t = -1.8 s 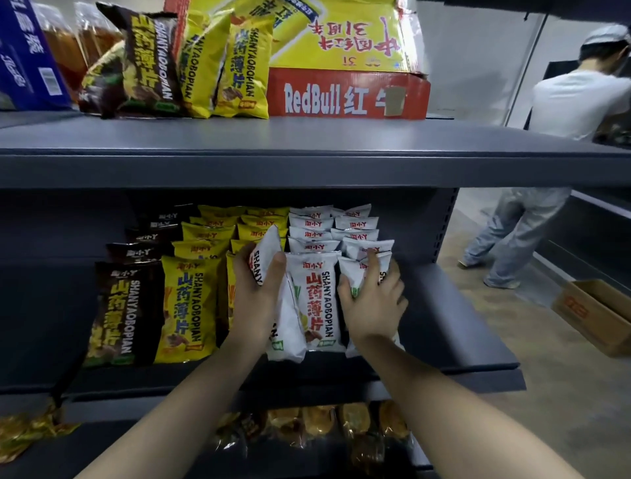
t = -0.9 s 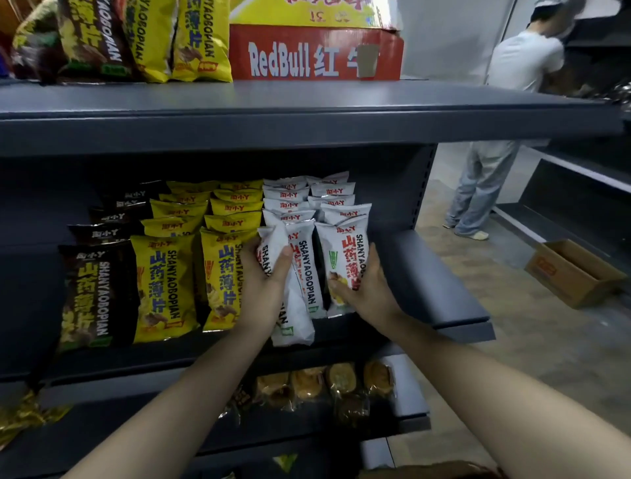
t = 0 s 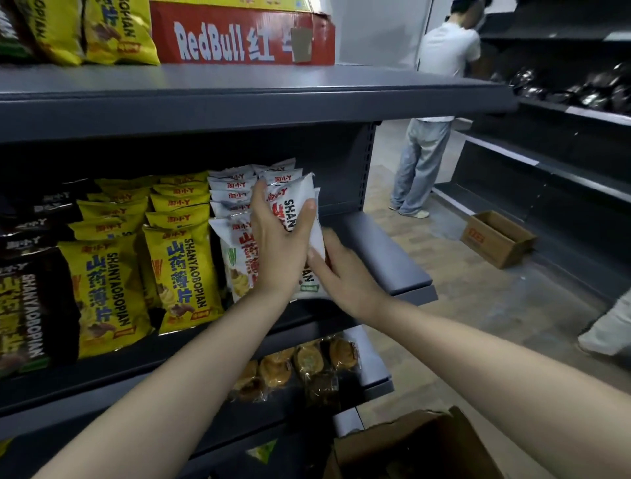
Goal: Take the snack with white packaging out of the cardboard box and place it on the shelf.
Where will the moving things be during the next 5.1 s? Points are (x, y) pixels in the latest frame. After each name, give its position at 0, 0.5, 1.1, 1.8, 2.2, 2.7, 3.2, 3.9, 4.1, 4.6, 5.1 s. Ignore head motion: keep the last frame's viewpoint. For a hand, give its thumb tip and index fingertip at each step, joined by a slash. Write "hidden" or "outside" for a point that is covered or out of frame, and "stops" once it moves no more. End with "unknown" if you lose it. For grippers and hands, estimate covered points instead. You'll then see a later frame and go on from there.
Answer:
white yam chip bag: (299, 235) (349, 257) (359, 211) (317, 196) stops
left hand: (309, 200)/(264, 176) (337, 204)/(334, 209) (355, 168)/(358, 173) (322, 258)/(303, 214) (323, 251)/(304, 215) (329, 275)/(314, 222) (320, 284)/(324, 226) (380, 297)/(373, 268) (414, 338)/(409, 309) (404, 457)/(392, 418) outside/(399, 452)
right hand: (303, 249)/(302, 237) (354, 267)/(338, 257) (347, 237)/(365, 196) (309, 212)/(330, 190) (313, 212)/(333, 183) (325, 224)/(308, 192) (327, 229)/(311, 198) (393, 282)/(385, 253) (429, 330)/(416, 302) (449, 462)/(430, 427) outside/(426, 466)

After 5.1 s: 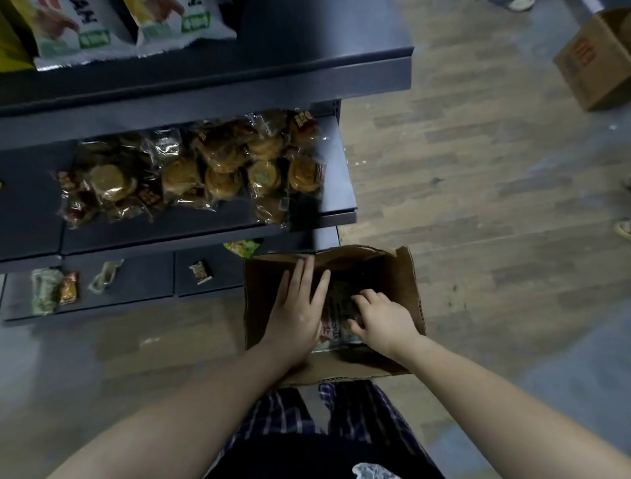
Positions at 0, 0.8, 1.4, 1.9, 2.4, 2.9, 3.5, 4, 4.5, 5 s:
white yam chip bag: (352, 318) (348, 302) (348, 304) (349, 310) (341, 313) (351, 320) (318, 225) (280, 62) outside outside
white yam chip bag: (292, 322) (294, 307) (292, 309) (295, 310) (311, 316) (320, 318) (287, 234) (139, 12) hidden hidden
left hand: (312, 325)/(319, 276) (310, 331)/(294, 311) (314, 319)/(294, 323) (294, 316)/(288, 317) (305, 308)/(309, 306) (310, 279)/(317, 292) (306, 172)/(300, 156) outside unknown
right hand: (347, 315)/(352, 292) (334, 314)/(346, 305) (338, 299)/(354, 290) (340, 304)/(349, 293) (337, 302)/(344, 301) (351, 259)/(321, 289) (315, 162)/(289, 176) outside outside outside

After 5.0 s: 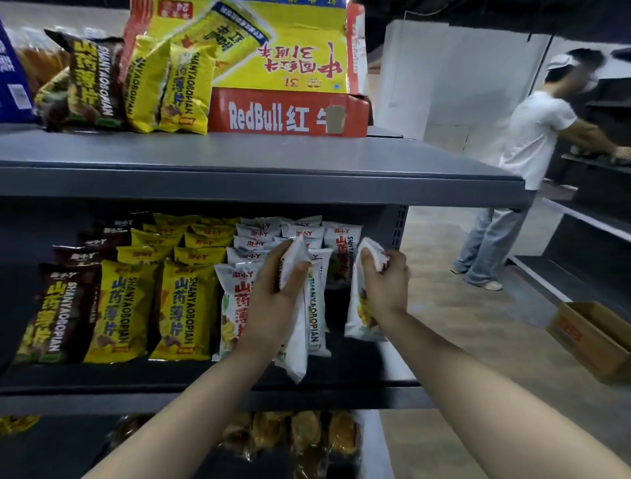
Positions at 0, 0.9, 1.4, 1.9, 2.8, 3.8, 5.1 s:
white yam chip bag: (367, 290) (344, 257) (343, 259) (350, 243) stops
white yam chip bag: (295, 306) (271, 285) (265, 298) (332, 283) (354, 278) (345, 281) (342, 279)
left hand: (307, 260)/(299, 236) (276, 240)/(265, 216) (273, 257)/(265, 229) (349, 238)/(330, 203) (360, 310)/(357, 270) (357, 327)/(346, 303) (375, 401)/(381, 390)
right hand: (364, 252)/(382, 253) (331, 247)/(361, 233) (323, 284)/(334, 252) (359, 262)/(347, 272) (358, 302)/(357, 298) (351, 321)/(347, 257) (397, 406)/(398, 377)

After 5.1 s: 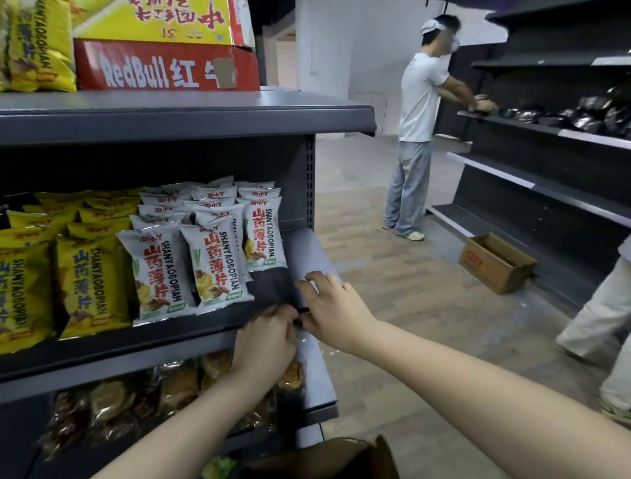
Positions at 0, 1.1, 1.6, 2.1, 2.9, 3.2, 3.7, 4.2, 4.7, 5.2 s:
white yam chip bag: hidden outside outside outside outside outside (296, 398) (288, 319) (269, 252) (268, 247)
left hand: (289, 319)/(295, 310) outside unknown
right hand: (308, 319)/(311, 299) outside unknown

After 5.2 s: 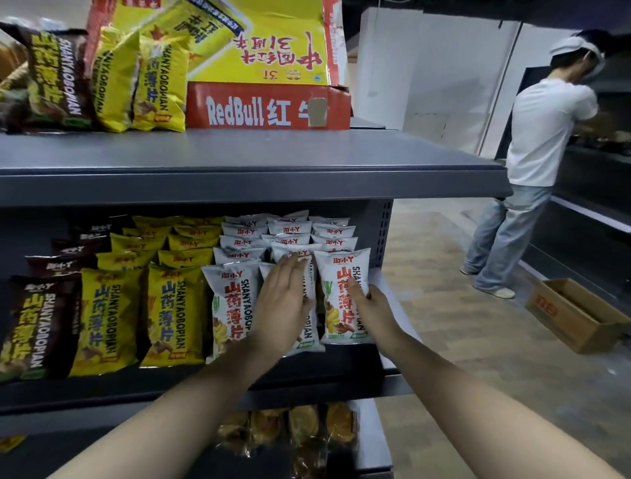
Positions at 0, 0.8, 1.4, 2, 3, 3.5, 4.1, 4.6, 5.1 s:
left hand: (311, 302)/(303, 261) (297, 361)/(316, 291) (305, 332)/(316, 275) (304, 307)/(300, 241) (280, 233)/(276, 223) (239, 224)/(238, 225) (239, 351)/(228, 276) (187, 355)/(183, 281) (182, 372)/(196, 294)
right hand: (346, 278)/(343, 286) (329, 322)/(343, 259) (324, 320)/(327, 258) (304, 307)/(307, 244) (288, 234)/(295, 224) (274, 227)/(280, 214) (228, 298)/(232, 249) (231, 361)/(227, 282) (231, 359)/(230, 282)

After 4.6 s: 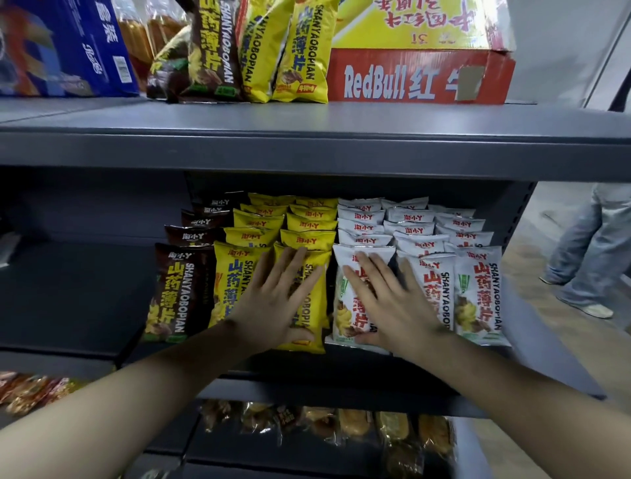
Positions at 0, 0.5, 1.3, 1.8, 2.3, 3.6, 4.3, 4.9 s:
left hand: (316, 341)/(311, 264) (306, 356)/(321, 277) (220, 331)/(191, 272) (249, 322)/(243, 274) (262, 315)/(256, 272) (223, 316)/(209, 264) (258, 325)/(255, 280) (324, 350)/(335, 302)
right hand: (358, 353)/(355, 269) (356, 351)/(355, 268) (404, 363)/(406, 279) (311, 334)/(315, 273) (292, 331)/(292, 277) (360, 319)/(374, 276) (375, 316)/(401, 276) (398, 304)/(417, 273)

